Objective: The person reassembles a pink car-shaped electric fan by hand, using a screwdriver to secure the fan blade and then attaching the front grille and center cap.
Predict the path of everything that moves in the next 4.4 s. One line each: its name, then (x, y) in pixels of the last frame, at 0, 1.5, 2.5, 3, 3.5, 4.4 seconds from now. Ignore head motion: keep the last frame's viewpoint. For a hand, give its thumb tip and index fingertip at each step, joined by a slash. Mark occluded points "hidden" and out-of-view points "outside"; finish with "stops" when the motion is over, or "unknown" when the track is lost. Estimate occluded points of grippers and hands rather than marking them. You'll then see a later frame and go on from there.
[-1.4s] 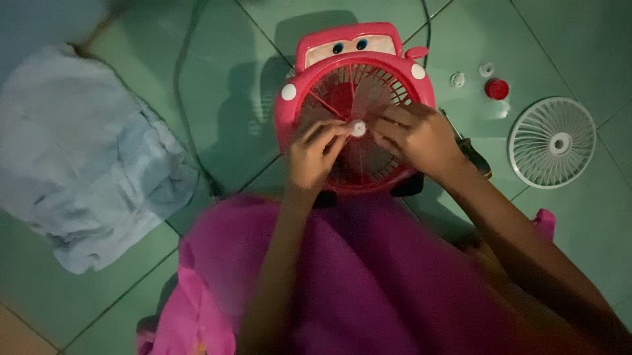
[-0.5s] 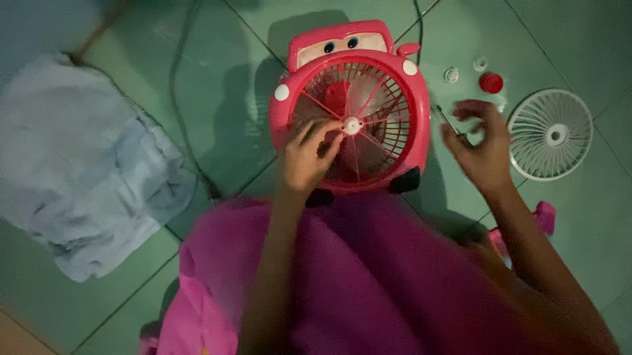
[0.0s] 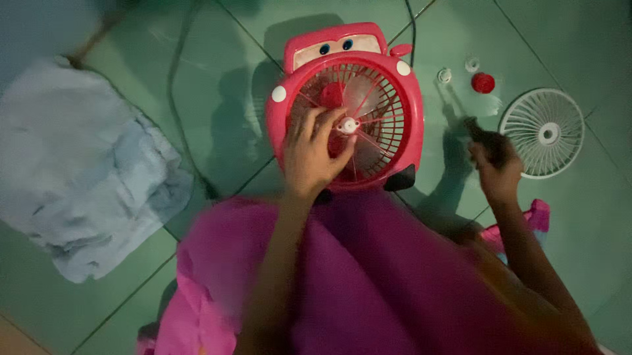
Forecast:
black and yellow screwdriver: (474, 128) (401, 95) (363, 118) (359, 117) (356, 116) (363, 115)
left hand: (351, 138)/(340, 109) (358, 131)/(352, 115) (354, 132)/(348, 117) stops
right hand: (474, 147)/(480, 138) (389, 103)/(413, 78) (375, 124)/(375, 91) (398, 110)/(395, 76) (392, 118)/(392, 74) (395, 120)/(395, 79)

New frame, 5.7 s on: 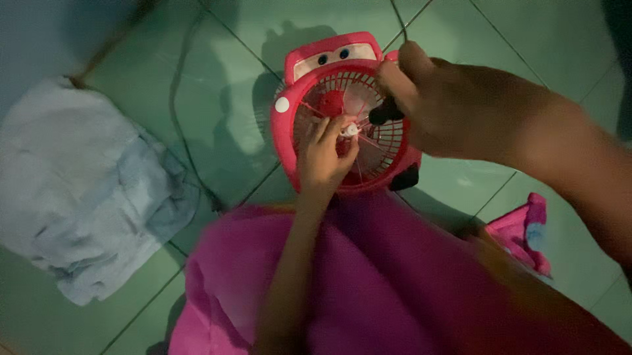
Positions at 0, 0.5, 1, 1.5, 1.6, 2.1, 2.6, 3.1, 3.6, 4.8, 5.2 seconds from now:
right hand: (415, 120)/(405, 80) (423, 117)/(408, 86) (413, 127)/(415, 105) (412, 118)/(400, 91) (404, 125)/(402, 95) (422, 126)/(429, 92) (412, 108)/(383, 96) (405, 123)/(404, 100) (405, 125)/(415, 95) (406, 128)/(401, 96) (412, 115)/(399, 98)

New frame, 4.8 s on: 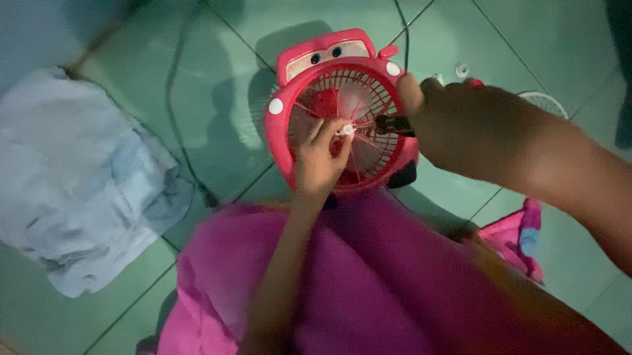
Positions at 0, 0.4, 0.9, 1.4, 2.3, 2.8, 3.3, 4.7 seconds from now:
black and yellow screwdriver: (393, 124) (381, 113) (390, 113) (383, 116) (395, 109) (394, 96) (376, 110) (371, 108)
left hand: (351, 133)/(346, 121) (349, 134)/(344, 119) (350, 137)/(346, 120) (349, 135)/(345, 122) (348, 136)/(344, 120) (342, 137)/(337, 122) (343, 132)/(338, 123) (366, 141)/(338, 117)
right hand: (408, 132)/(405, 98) (415, 118)/(402, 100) (402, 129)/(425, 85) (398, 127)/(416, 100) (409, 112)/(409, 80) (399, 110)/(424, 63) (373, 125)/(397, 85) (347, 119)/(362, 98)

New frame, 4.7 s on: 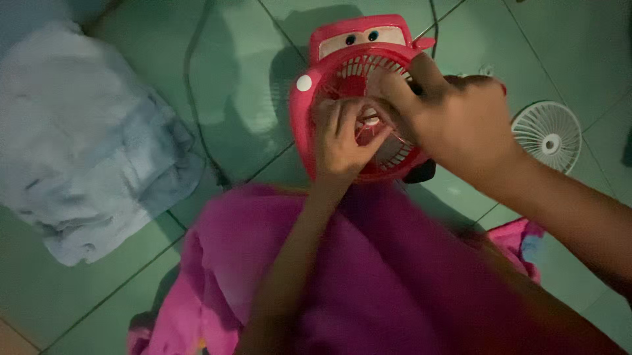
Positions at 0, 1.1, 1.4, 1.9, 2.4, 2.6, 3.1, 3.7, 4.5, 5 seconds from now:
black and yellow screwdriver: (405, 94) (370, 102) (371, 89) (365, 102) (375, 102) (370, 102) hidden hidden (373, 108) (381, 121)
left hand: (387, 132)/(362, 105) (388, 110)/(364, 87) (372, 109)/(359, 89) (384, 110)/(360, 79) (362, 128)/(357, 93) (375, 134)/(346, 87) (378, 111)/(359, 88) (377, 127)/(369, 90) (377, 131)/(372, 106) (356, 129)/(346, 119)
right hand: (378, 104)/(397, 82) (378, 101)/(382, 76) (414, 91)/(392, 63) (384, 81)/(377, 72) (381, 108)/(393, 69) (386, 98)/(408, 71) (385, 99)/(366, 82) (375, 122)/(382, 77) (397, 121)/(387, 91) (416, 133)/(409, 110)

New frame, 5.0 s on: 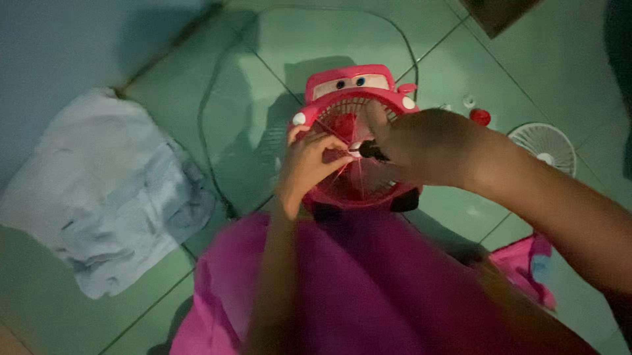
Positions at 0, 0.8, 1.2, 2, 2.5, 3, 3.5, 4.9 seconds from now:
black and yellow screwdriver: (373, 150) (371, 138) (373, 139) (371, 128) (401, 139) (472, 167) (462, 171) (462, 171)
round white fan grille: (541, 155) (541, 155) (541, 155) (541, 155) (541, 155) (541, 155) (543, 156) (450, 98)
right hand: (401, 159)/(393, 140) (389, 158)/(384, 122) (386, 150)/(386, 129) (397, 156)/(369, 122) (389, 149)/(424, 150) (477, 178)/(485, 176) (500, 175)/(542, 161) (443, 184)/(459, 111)

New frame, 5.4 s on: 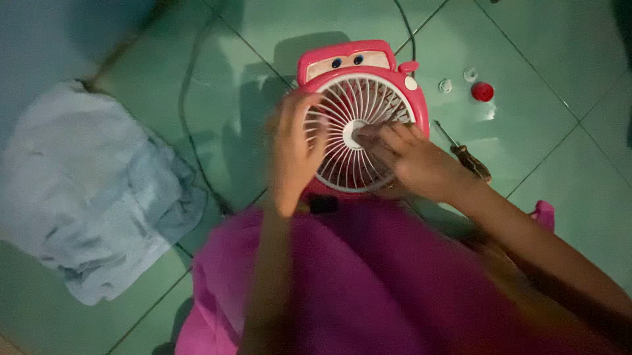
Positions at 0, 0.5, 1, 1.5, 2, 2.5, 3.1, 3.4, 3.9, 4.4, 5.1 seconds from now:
round white fan grille: (357, 133) (364, 131) (380, 131) (377, 132) (362, 130) (358, 130) (362, 133) (365, 135) (366, 133) (376, 130) (382, 134)
white plastic ring nut: (470, 75) (470, 75) (465, 74) (425, 96) (363, 131) (360, 134) (368, 135) (367, 138) (360, 137) (360, 137) hidden
small white ribbed fastener: (445, 86) (445, 86) (445, 86) (445, 86) (445, 86) (445, 86) (445, 86) (445, 86) (445, 86) (445, 86) (368, 138)
left hand: (324, 121)/(316, 99) (373, 161)/(367, 113) (380, 165)/(368, 117) (381, 167)/(366, 114) (378, 161)/(358, 112) (375, 163)/(355, 114) (369, 160)/(353, 116) (368, 159)/(355, 116) (361, 137)/(349, 125) (352, 139)/(354, 120) (364, 149)/(365, 132)
right hand: (387, 175)/(363, 138) (450, 129)/(455, 113) (463, 86)/(465, 67) (461, 50)/(464, 53) (367, 136)/(369, 122) (366, 139)/(367, 122) (374, 150)/(368, 128) (372, 148)/(363, 127) (448, 86)/(466, 72) (449, 83)/(455, 80) (370, 151)/(376, 130)

